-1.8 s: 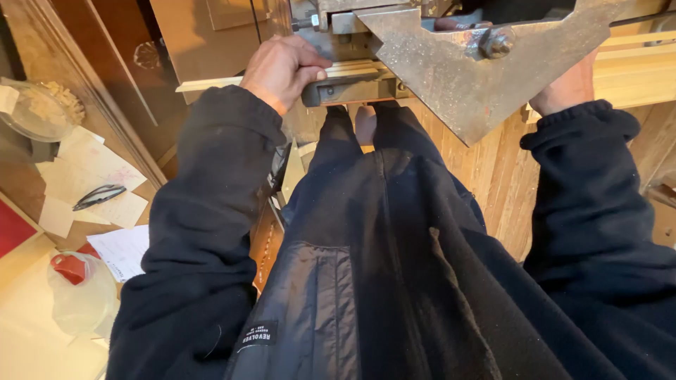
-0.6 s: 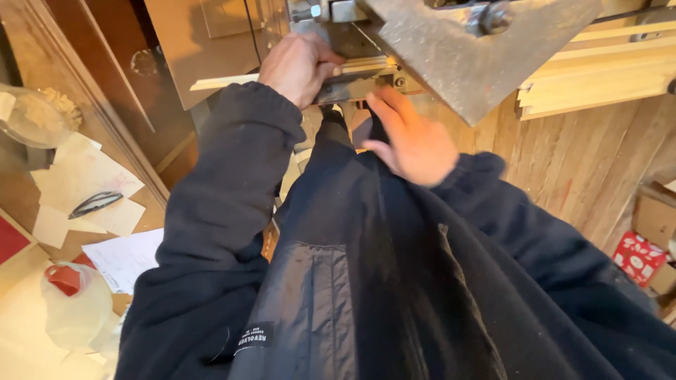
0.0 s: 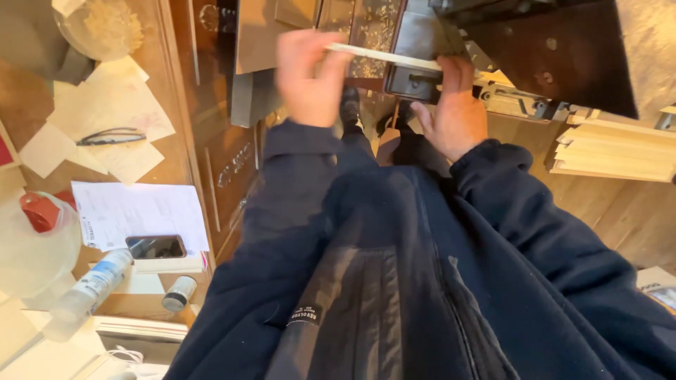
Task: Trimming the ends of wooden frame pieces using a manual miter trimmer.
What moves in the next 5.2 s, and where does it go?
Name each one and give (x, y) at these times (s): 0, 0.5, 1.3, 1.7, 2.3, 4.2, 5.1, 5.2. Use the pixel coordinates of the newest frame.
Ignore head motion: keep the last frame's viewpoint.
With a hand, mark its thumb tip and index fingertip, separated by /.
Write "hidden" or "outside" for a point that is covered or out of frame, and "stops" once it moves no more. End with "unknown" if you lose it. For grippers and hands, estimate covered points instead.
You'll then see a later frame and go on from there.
thin pale wooden frame strip: (407, 61) (382, 56) (379, 58) (381, 55) (377, 51) (457, 73) (463, 70) (456, 74)
long pale wooden strip: (630, 99) (571, 104) (568, 112) (566, 107) (569, 102) outside outside outside
left hand: (345, 51)/(334, 37) (286, 46)/(282, 32) (293, 40)/(288, 27) (293, 39)/(289, 26) (293, 38)/(289, 27) (443, 72)/(443, 59) (446, 73)/(448, 60) (443, 73)/(442, 62)
right hand: (416, 107)/(443, 59) (404, 113)/(435, 62) (397, 114)/(428, 64) (400, 112)/(432, 62) (403, 109)/(437, 58) outside (579, 100)/(580, 84) (573, 91)/(574, 77)

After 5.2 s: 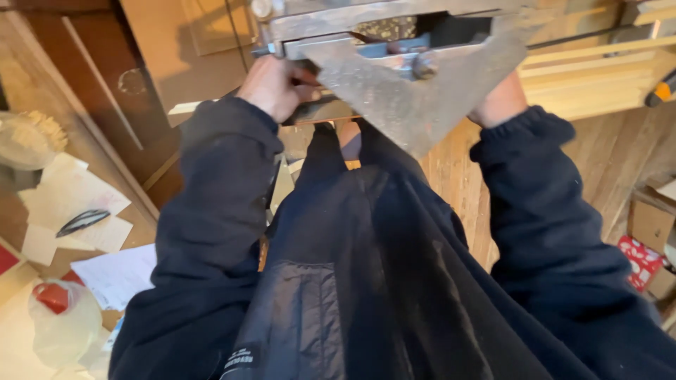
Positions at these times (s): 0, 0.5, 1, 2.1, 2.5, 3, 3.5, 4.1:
thin pale wooden frame strip: (323, 93) (298, 92) (299, 103) (320, 95) (318, 97) (323, 98) (324, 97) hidden
long pale wooden strip: (591, 51) (630, 46) (624, 76) (607, 66) (605, 65) (576, 67) (584, 61) (603, 59)
right hand: (440, 77)/(437, 62) (442, 73)/(441, 62) (446, 92)/(441, 66) (444, 91)/(432, 74) (449, 92)/(431, 76) (432, 97)/(421, 76) (432, 92)/(424, 75) (440, 90)/(430, 66)

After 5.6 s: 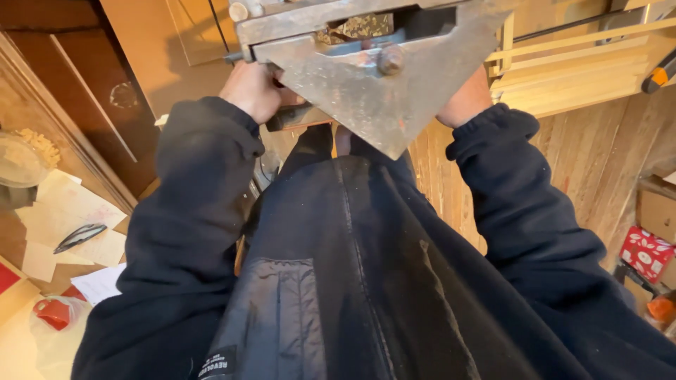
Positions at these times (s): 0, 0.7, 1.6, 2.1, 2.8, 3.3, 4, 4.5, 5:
thin pale wooden frame strip: (290, 98) (315, 85) hidden hidden hidden (285, 98) (320, 86) (310, 82) (309, 81)
long pale wooden strip: (581, 39) (587, 27) (585, 30) (583, 32) (548, 34) (541, 29) (517, 36) (500, 41) (507, 40)
left hand: (299, 96)/(301, 77) (302, 90)/(301, 78) (297, 94)/(297, 96) (299, 91)/(298, 79) (293, 75)/(291, 72) (299, 88)/(296, 66) (306, 92)/(305, 77) (297, 84)/(299, 72) (297, 87)/(299, 71)
right hand: (408, 77)/(410, 62) (390, 87)/(397, 70) (392, 85)/(406, 67) (416, 66)/(432, 46) (419, 70)/(425, 40) (416, 63)/(422, 47) (399, 59)/(400, 41) (412, 67)/(413, 41) (416, 72)/(420, 54)

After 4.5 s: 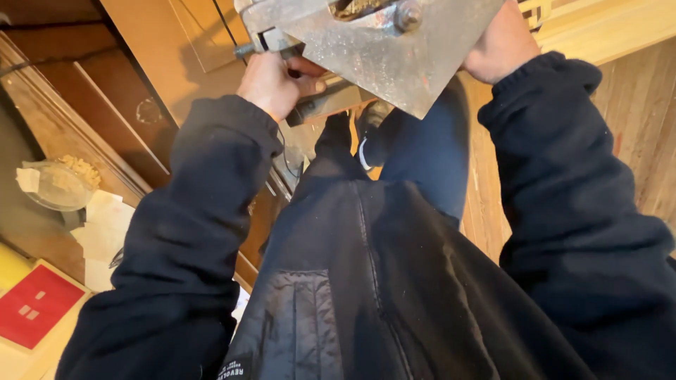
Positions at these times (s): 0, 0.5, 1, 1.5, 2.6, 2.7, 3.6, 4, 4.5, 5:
thin pale wooden frame strip: (330, 81) (329, 80) (332, 83) (324, 89) (338, 79) (340, 80) (336, 82) (329, 86) (320, 91) (325, 84)
long pale wooden strip: (533, 5) (540, 2) outside outside outside outside (536, 9) (522, 21) (538, 6) outside
left hand: (317, 84)/(317, 72) (317, 88)/(318, 71) (316, 85)/(315, 73) (317, 87)/(311, 64) (323, 80)/(323, 70) (326, 88)/(322, 75) (324, 88)/(320, 77) (295, 84)/(287, 82) (312, 71)/(319, 50) (323, 81)/(330, 60)
right hand: (435, 49)/(434, 21) (441, 54)/(442, 33) (434, 58)/(444, 32) (435, 58)/(444, 29) (436, 62)/(445, 35) (436, 63)/(445, 34) (427, 70)/(437, 39) (435, 61)/(449, 30) (433, 66)/(448, 42) (428, 61)/(438, 36)

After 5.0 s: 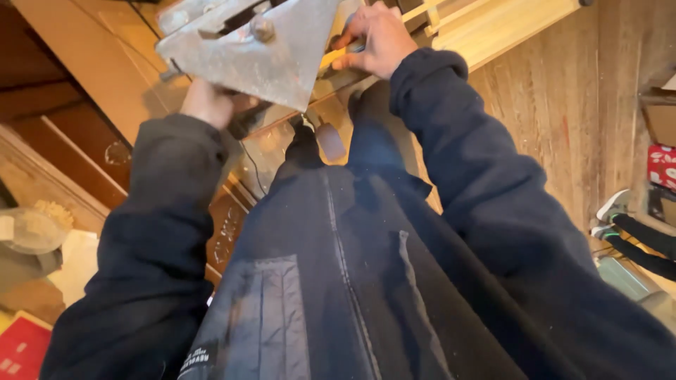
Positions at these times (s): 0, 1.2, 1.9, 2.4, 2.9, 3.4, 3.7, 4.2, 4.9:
thin pale wooden frame strip: (254, 99) (264, 96) (264, 99) (262, 96) (260, 95) (263, 93) (271, 96) (262, 95) (249, 97)
long pale wooden strip: (420, 9) outside outside stops
small pale wood block: hidden hidden (442, 45) hidden hidden hidden hidden hidden (265, 128)
left hand: (251, 97)/(255, 79) (251, 105)/(250, 93) stops
right hand: (338, 71)/(344, 49) (366, 41)/(364, 31) (461, 18)/(464, 29) (306, 115)/(300, 102) (298, 111)/(295, 99) (307, 112)/(303, 100) (341, 136)/(337, 126) (298, 109)/(294, 96) (262, 137)/(250, 87)

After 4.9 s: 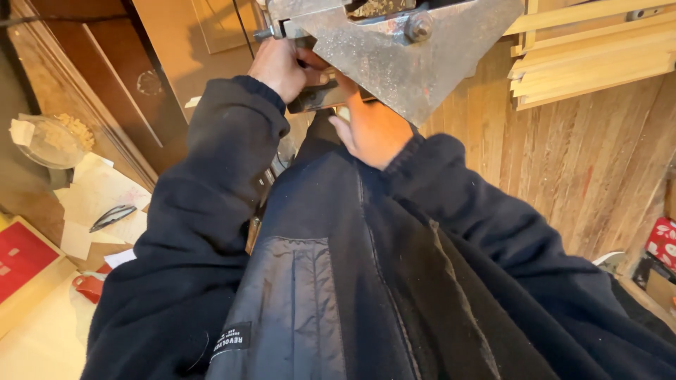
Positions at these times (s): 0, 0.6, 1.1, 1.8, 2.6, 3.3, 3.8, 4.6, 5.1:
thin pale wooden frame strip: (325, 74) (322, 79) (314, 76) (296, 78) (288, 77) (286, 78) (286, 76) (289, 70) (293, 78)
small pale wood block: (343, 113) (336, 103) (330, 96) (350, 91) (347, 88) (341, 94) (340, 95) hidden hidden
left hand: (321, 76)/(319, 66) (321, 78)/(317, 63) (310, 82)/(305, 69) (277, 89)/(280, 81) (211, 98)/(201, 88) (212, 97)/(201, 87) (210, 93)/(203, 85) (194, 62)/(201, 47) (277, 85)/(270, 89)
right hand: (335, 121)/(342, 67) (320, 109)/(335, 60) (321, 109)/(340, 58) (339, 107)/(357, 56) (338, 104)/(353, 53) (334, 111)/(346, 58) (331, 113)/(346, 57) (333, 103)/(346, 45) (315, 102)/(338, 51)

